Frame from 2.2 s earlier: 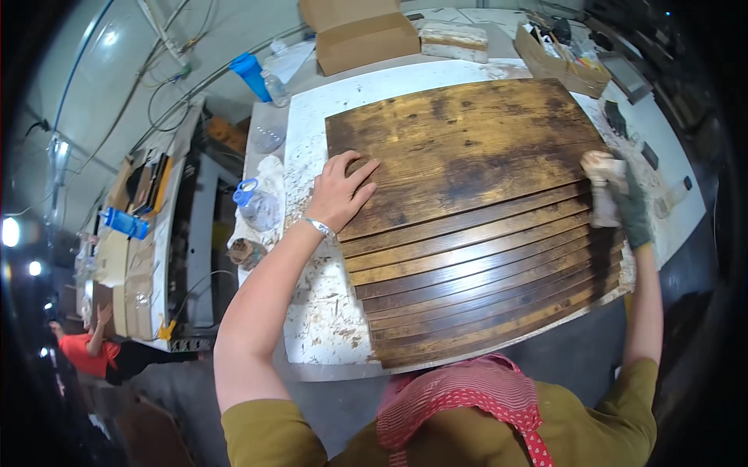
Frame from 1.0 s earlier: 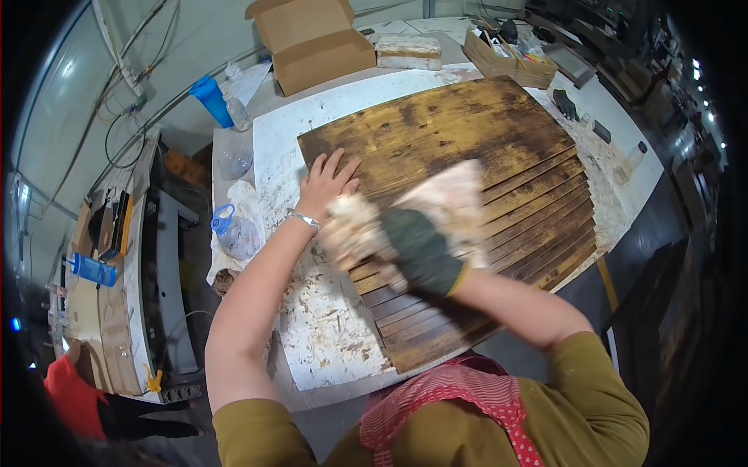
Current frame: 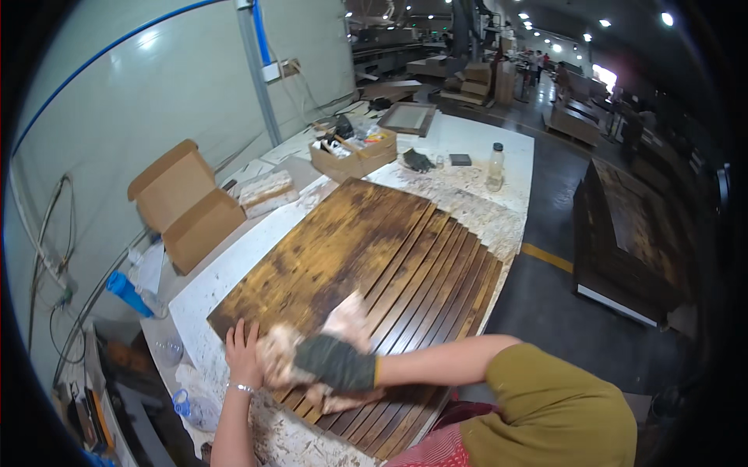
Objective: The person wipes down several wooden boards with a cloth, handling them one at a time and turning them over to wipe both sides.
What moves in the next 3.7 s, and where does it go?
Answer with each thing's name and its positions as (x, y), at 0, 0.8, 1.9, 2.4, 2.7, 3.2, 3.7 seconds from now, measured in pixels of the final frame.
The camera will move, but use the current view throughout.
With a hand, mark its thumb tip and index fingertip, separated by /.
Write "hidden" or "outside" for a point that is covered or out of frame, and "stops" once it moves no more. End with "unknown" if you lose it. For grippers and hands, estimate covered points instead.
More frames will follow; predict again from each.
stained white cloth: (310, 356) (428, 241) (473, 202) (374, 314) (383, 301) (342, 370) (341, 384)
left hand: (262, 349)/(255, 327) (258, 345)/(251, 325) (288, 323)/(276, 307) (293, 317)/(281, 297) (278, 331)/(267, 312) stops
right hand: (307, 382)/(286, 369) (409, 229)/(406, 217) (458, 193)/(457, 186) (380, 321)/(372, 298) (385, 294)/(373, 282) (358, 359)/(343, 346) (351, 381)/(343, 367)

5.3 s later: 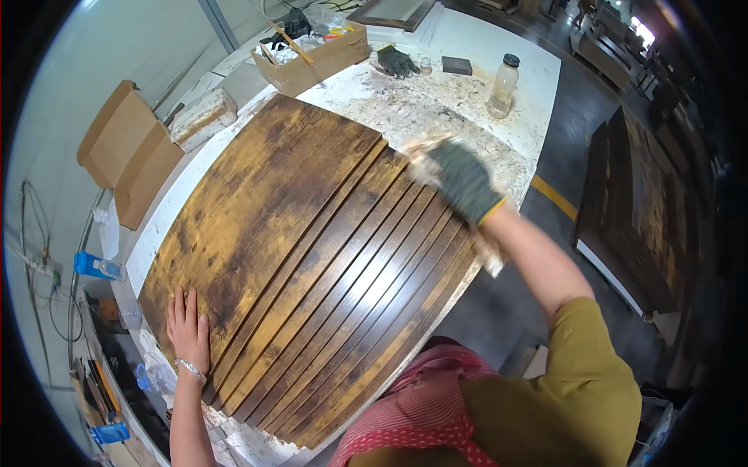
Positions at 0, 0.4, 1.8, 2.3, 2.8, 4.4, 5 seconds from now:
stained white cloth: (435, 169) (397, 161) (285, 401) (295, 406) (292, 410) (420, 231) (395, 296)
right hand: (425, 167)/(428, 168) (392, 172)/(393, 170) (270, 433)/(258, 426) (274, 432)/(256, 421) (297, 418)/(280, 402) (431, 255)/(417, 240) (412, 297)/(410, 273)

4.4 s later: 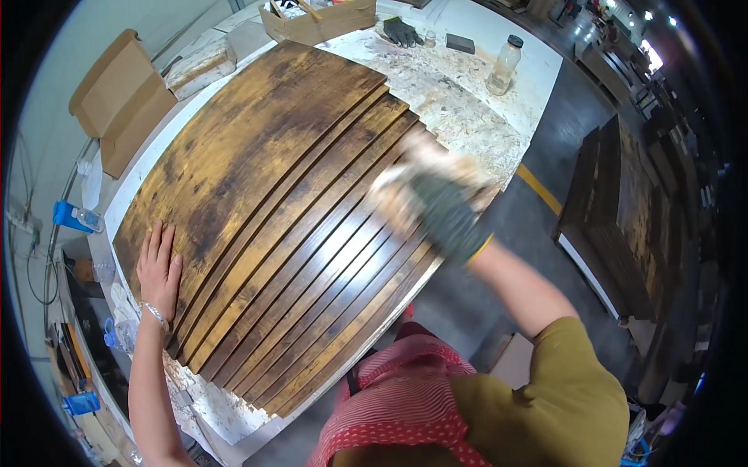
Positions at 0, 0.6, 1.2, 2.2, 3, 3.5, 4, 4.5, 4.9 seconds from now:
stained white cloth: (415, 181) (383, 247) (400, 246) (316, 337) (351, 317) (449, 193) (509, 173) (457, 195) (457, 205)
left hand: (177, 256)/(170, 228) (176, 255)/(168, 226) (181, 249)/(173, 221) (195, 232)/(185, 201) (187, 243)/(177, 214) (174, 253)/(168, 225) (175, 256)/(166, 230) (178, 249)/(171, 221) (177, 248)/(170, 221)
right hand: (425, 206)/(411, 191) (402, 249)/(401, 225) (396, 257)/(392, 237) (324, 356)/(314, 344) (355, 340)/(342, 316) (454, 214)/(454, 195) (491, 184)/(485, 156) (443, 227)/(441, 206) (451, 215)/(446, 197)

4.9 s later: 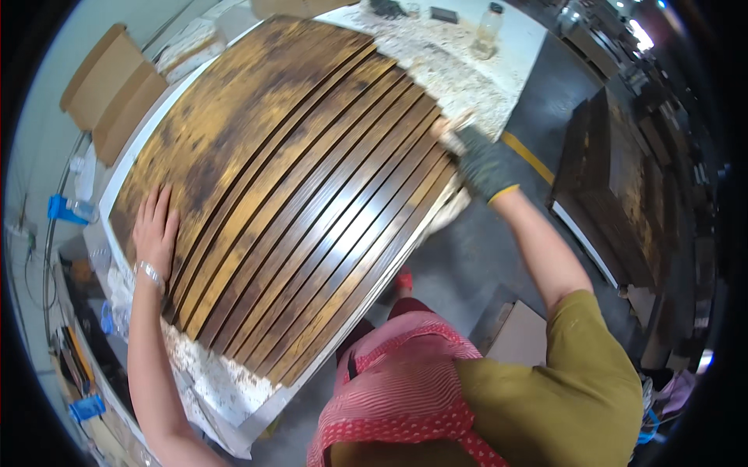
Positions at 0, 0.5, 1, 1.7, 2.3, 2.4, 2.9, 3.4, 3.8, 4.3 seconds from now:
stained white cloth: (451, 152) (300, 325) (274, 371) (322, 346) (297, 361) (300, 366) (361, 300) (490, 139) (435, 209) (308, 364)
left hand: (175, 211)/(167, 187) (187, 201)/(176, 176) (191, 191)/(180, 164) (192, 194)/(179, 167) (192, 196)/(180, 168) (195, 190)/(182, 162) (181, 206)/(172, 181) (173, 211)/(164, 186) (168, 216)/(161, 192) (187, 191)/(178, 165)
right hand: (446, 161)/(441, 146) (308, 358)/(294, 348) (269, 367)/(262, 366) (326, 347)/(318, 332) (306, 362)/(303, 350) (306, 374)/(299, 366) (359, 321)/(334, 305) (499, 149)/(495, 126) (449, 213)/(444, 184) (312, 387)/(298, 373)

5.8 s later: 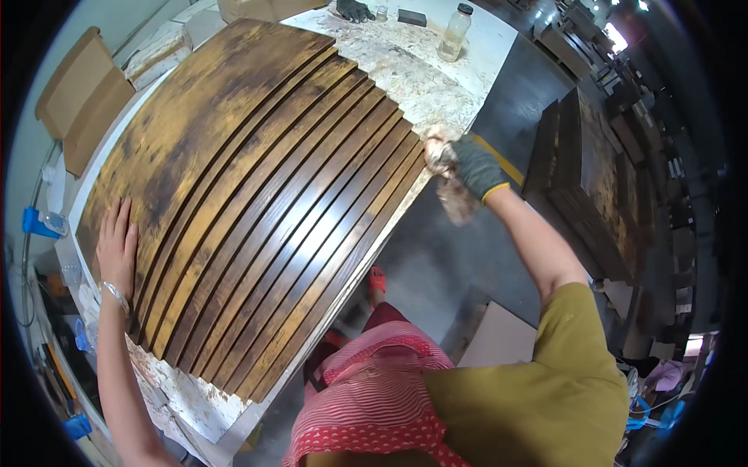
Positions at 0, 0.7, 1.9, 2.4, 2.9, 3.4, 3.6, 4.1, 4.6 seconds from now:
stained white cloth: (446, 169) (401, 79) (406, 62) (406, 62) (406, 62) (406, 62) (406, 62) (396, 73) (229, 252)
rustic brown wooden board: (193, 140) (193, 140) (233, 175) (238, 191) (234, 192) (255, 219) (251, 229) (257, 247) (257, 247)
stack of brown wooden boards: (286, 233) (286, 233) (321, 258) (335, 255) (338, 245) (278, 245) (272, 250) (268, 255) (268, 255)
left hand: (132, 228)/(125, 202) (118, 261)/(118, 246) (133, 170)/(135, 198) (116, 155)/(134, 188) unknown
right hand: (450, 154)/(453, 146) (422, 57)/(415, 44) (330, 66)/(332, 62) (356, 59)/(354, 77) (411, 84)/(402, 120) (406, 115)/(394, 119) (395, 138)/(385, 131) (411, 90)/(417, 77) (272, 200)/(246, 187)

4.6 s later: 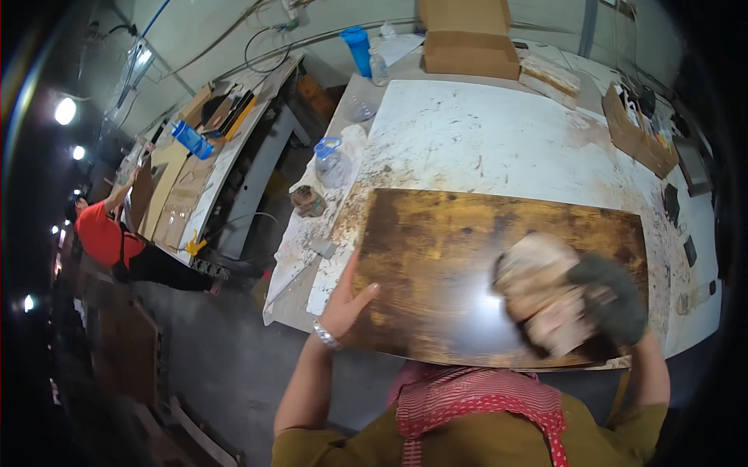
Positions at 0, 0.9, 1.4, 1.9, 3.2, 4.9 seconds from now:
stained white cloth: (543, 292) (540, 196) (656, 261) (665, 303) (637, 215) (680, 272)
right hand: (589, 306)/(587, 281) (535, 176)/(538, 175) (645, 255)/(652, 238) (659, 301)/(660, 298) (626, 208)/(623, 213) (666, 316)/(678, 290)

